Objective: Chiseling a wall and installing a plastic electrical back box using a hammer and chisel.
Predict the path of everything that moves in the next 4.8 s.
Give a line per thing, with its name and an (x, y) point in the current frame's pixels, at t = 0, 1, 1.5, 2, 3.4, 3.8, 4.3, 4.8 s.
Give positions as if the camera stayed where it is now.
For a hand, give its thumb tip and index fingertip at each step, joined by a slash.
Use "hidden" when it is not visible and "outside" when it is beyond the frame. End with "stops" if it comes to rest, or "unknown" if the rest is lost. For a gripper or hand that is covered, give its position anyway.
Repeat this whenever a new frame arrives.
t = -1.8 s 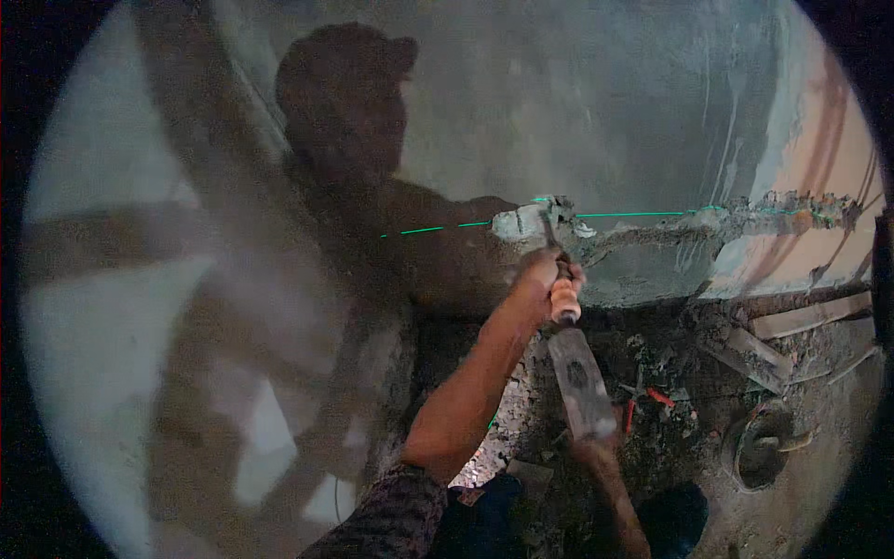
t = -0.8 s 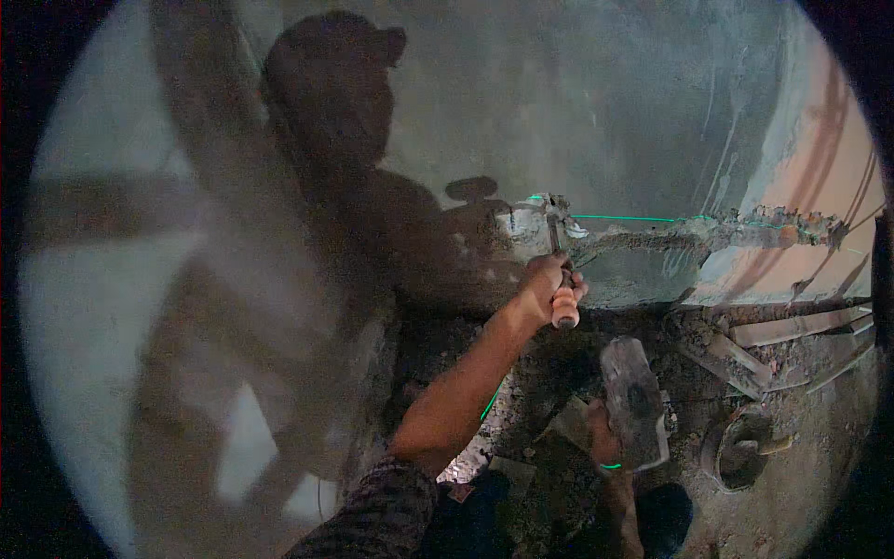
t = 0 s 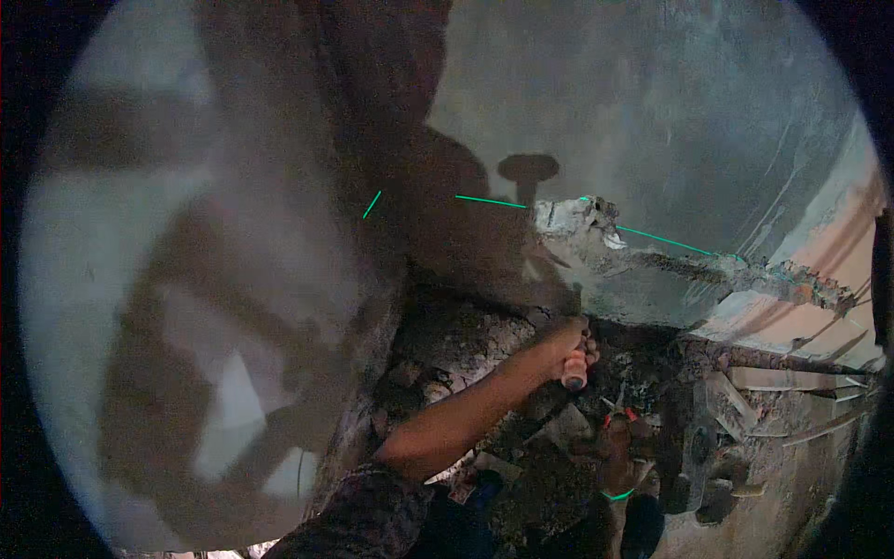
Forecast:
chisel with orange grip: (576, 342) (598, 289) (583, 306) (589, 281) (656, 247) (650, 236) (652, 230) (639, 231)
heavy club hammer: (677, 447) (654, 440) (638, 433) (639, 424) (842, 377) (808, 387) (815, 364) (836, 372)
left hand: (587, 311)/(590, 326) (594, 270)/(602, 286) (581, 287)/(593, 306) (587, 255)/(601, 270) (633, 222)/(647, 233) (629, 213)/(644, 233) (626, 205)/(645, 213) (622, 205)/(640, 214)
right hand: (609, 430)/(614, 414) (612, 447)/(622, 428) (603, 454)/(607, 433) (638, 456)/(621, 443) (763, 387)/(773, 356) (726, 349)/(731, 336) (788, 353)/(795, 327) (763, 372)/(772, 357)

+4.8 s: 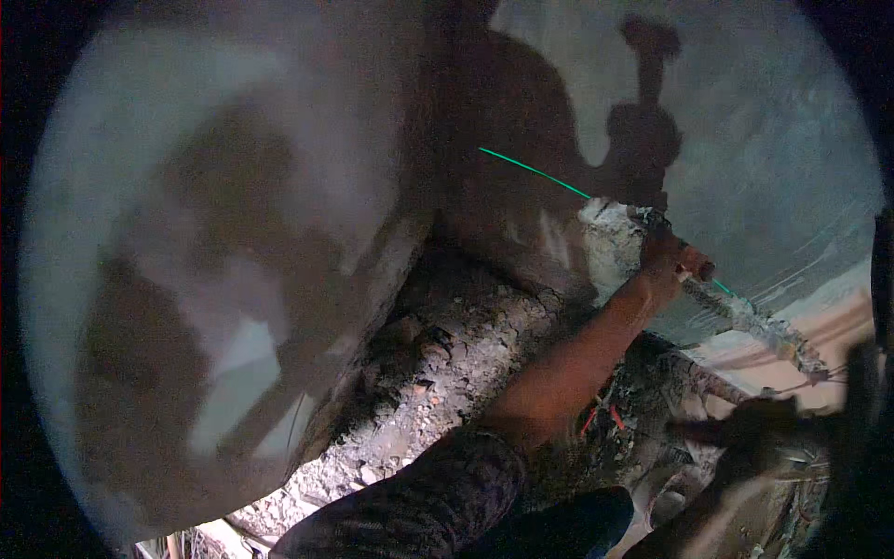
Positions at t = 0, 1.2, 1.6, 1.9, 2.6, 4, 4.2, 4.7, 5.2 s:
chisel with orange grip: (677, 252) (673, 285) (660, 282) (669, 277) (680, 257) (636, 311) (644, 301) (640, 298) (588, 256)
heavy club hammer: (810, 433) (737, 414) (717, 442) (723, 449) (767, 398) (621, 429) (625, 434) (639, 444) (647, 447)
left hand: (670, 223)/(683, 237) (673, 259)/(674, 282) (664, 260)/(661, 286) (668, 261)/(669, 268) (668, 236)/(678, 252) (637, 296)/(645, 314) (644, 289)/(649, 305) (648, 289)/(645, 294) (616, 245)/(608, 257)
right hand: (755, 413)/(765, 402) (689, 430)/(702, 412) (674, 454)/(680, 435) (678, 458)/(687, 439) (697, 413)/(706, 394) (594, 455)/(587, 448) (595, 457)/(597, 446) (609, 459)/(605, 453) (611, 460)/(609, 455)

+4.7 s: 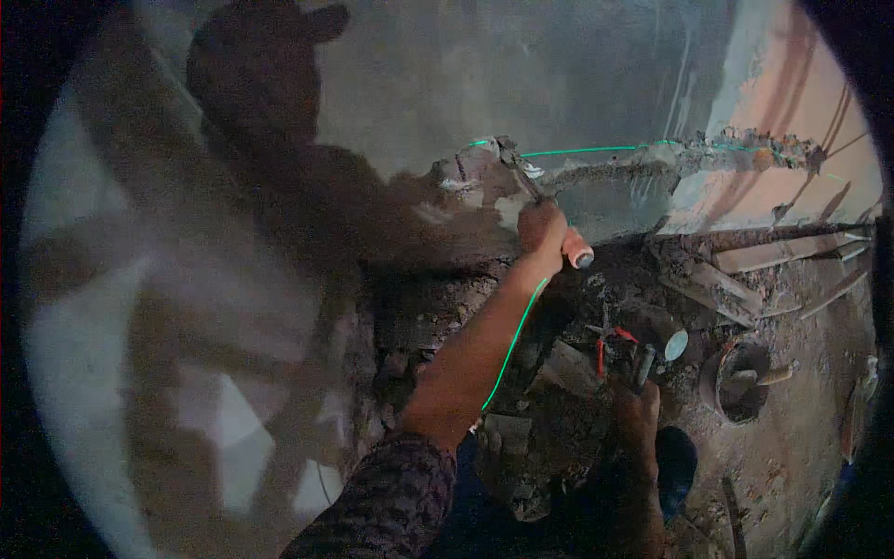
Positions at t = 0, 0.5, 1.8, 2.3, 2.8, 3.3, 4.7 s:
chisel with orange grip: (552, 217) (481, 220) hidden hidden hidden hidden (486, 396)
heavy club hammer: (647, 352) (663, 350) (570, 425) stops
red-handled snips: (609, 337) (609, 337) (611, 343) (585, 361) (614, 384) (602, 370) (544, 186)
black plastic electrical back box: (550, 319) (550, 319) (550, 319) (544, 323) (538, 332) (541, 316) (505, 326)
left hand: (552, 203)/(556, 210) (485, 190)/(489, 204) (552, 312)/(536, 292) (540, 331)/(532, 311) (535, 333)/(532, 329) (539, 311)/(530, 309) (520, 341)/(516, 349)
right hand: (626, 384)/(623, 379) (631, 383)/(630, 378) (607, 349)/(621, 328) (601, 366)/(614, 356) (629, 379)/(629, 369) (617, 379)/(607, 366) (523, 187)/(527, 177)

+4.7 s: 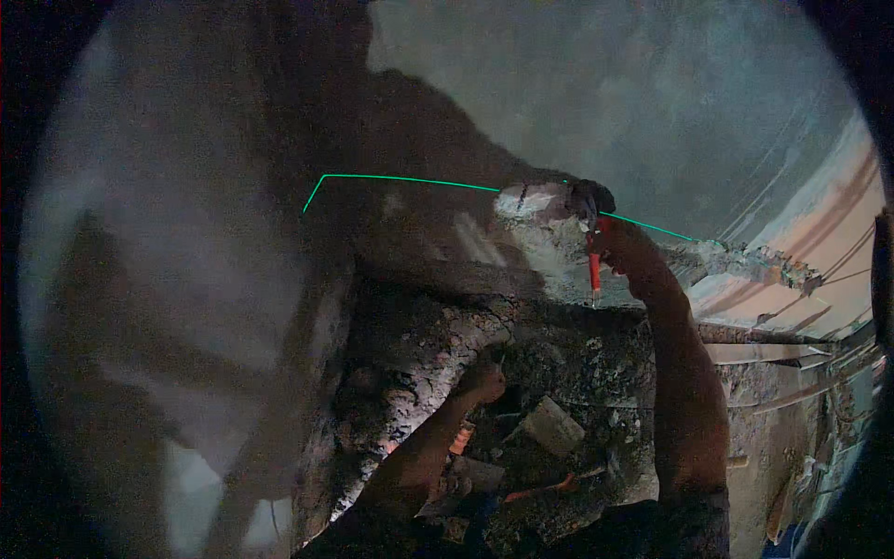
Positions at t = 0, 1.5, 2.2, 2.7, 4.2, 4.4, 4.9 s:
red-handled snips: (594, 245) (593, 239) (552, 237) (536, 243) (532, 217) (529, 222) (523, 214)
black plastic electrical back box: (508, 375) (502, 382) (470, 415) (462, 464) (481, 457) (485, 453) (488, 460)
left hand: (503, 385)/(495, 391) (494, 392)/(482, 392) (460, 409)/(455, 392) (421, 470)/(412, 447) (450, 449)/(444, 424) (452, 450)/(447, 424) (458, 457)/(451, 431)
right hand: (588, 244)/(588, 232) (576, 250)/(586, 248) (534, 246)/(529, 252) (522, 240)/(520, 240) (543, 195)/(518, 205) (533, 202)/(514, 208) (519, 208)/(512, 202)

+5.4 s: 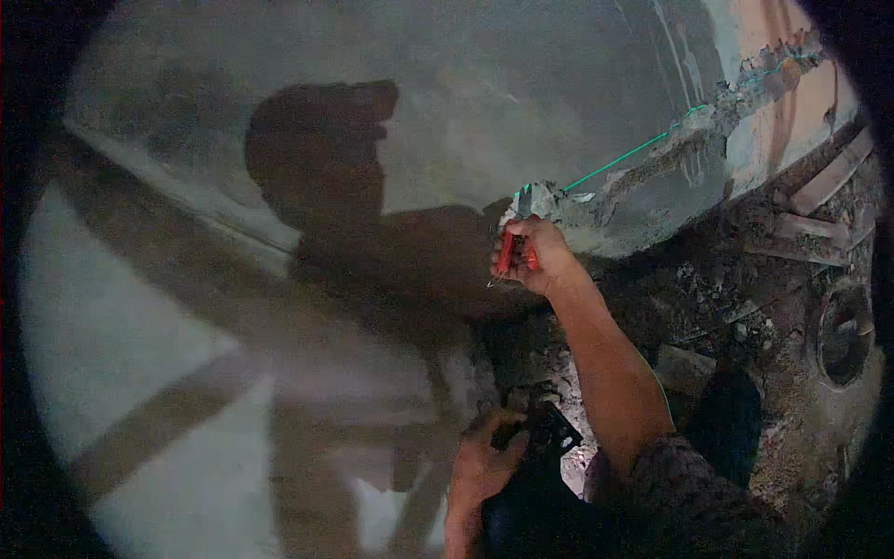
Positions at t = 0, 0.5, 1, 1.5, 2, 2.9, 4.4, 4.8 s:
red-handled snips: (518, 233) (523, 236) (534, 245) (524, 233) (531, 240) (511, 246) (512, 262) (528, 238)
right hand: (510, 225)/(503, 229) (519, 212)/(510, 234) (523, 238)/(519, 250) (518, 217)/(508, 234) (520, 232)/(519, 245) (502, 235)/(500, 245) (498, 258)/(499, 269) (523, 230)/(510, 237)

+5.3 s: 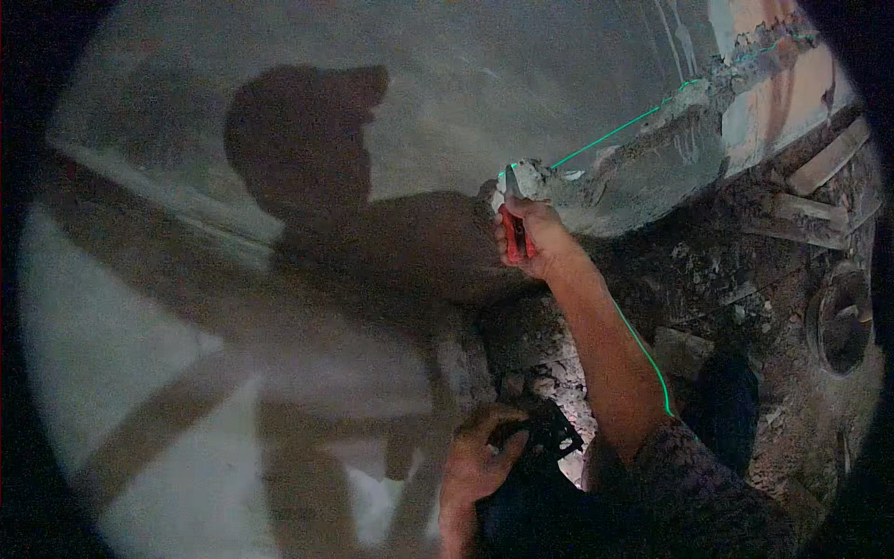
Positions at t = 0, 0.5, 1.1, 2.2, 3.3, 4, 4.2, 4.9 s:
red-handled snips: (514, 214) (531, 218) (513, 215) (511, 214) (686, 353) (706, 381) (703, 381) (695, 395)
black plastic electrical back box: (548, 433) (548, 434) (548, 434) (550, 436) (528, 185) stops
left hand: (521, 438)/(517, 419) (522, 436)/(518, 417) (522, 437)/(519, 418) (523, 439)/(520, 419) (520, 200)/(504, 185) (533, 183)/(494, 192) (543, 181)/(495, 191) (550, 184)/(505, 197)
right hand: (506, 195)/(496, 212) (516, 212)/(514, 220) (505, 206)/(498, 212) (505, 197)/(501, 213) (674, 377)/(677, 372) (711, 395)/(712, 383) (702, 403)/(705, 387) (692, 418)/(699, 398)

